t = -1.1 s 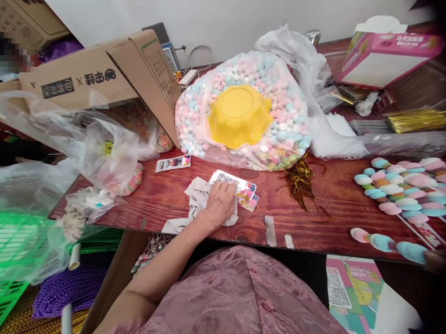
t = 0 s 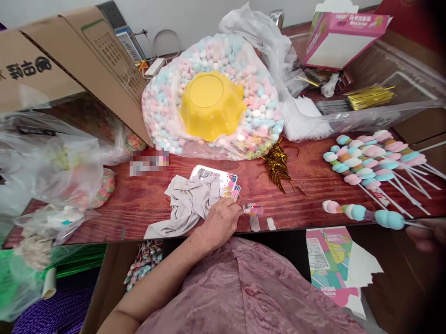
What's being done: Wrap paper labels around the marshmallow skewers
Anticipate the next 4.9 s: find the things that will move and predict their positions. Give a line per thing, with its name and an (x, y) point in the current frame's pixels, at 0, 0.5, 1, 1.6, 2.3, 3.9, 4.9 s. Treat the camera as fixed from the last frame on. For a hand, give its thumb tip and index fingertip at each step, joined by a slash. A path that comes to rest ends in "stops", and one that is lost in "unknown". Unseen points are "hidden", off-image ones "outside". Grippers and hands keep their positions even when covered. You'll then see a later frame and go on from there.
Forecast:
pastel marshmallow skewer: hidden (302, 215) (289, 222) (294, 222) (285, 223) (272, 220) (272, 235)
colorful printed label sleeve: (252, 210) (251, 206) (258, 218) (259, 221) (257, 219) (251, 224) (250, 225)
left hand: (240, 211)/(240, 216) (245, 211)/(238, 214) (250, 217)/(244, 218) (268, 241)/(254, 221) (271, 241)/(254, 222) (269, 254)/(257, 231) (255, 227)/(254, 224)

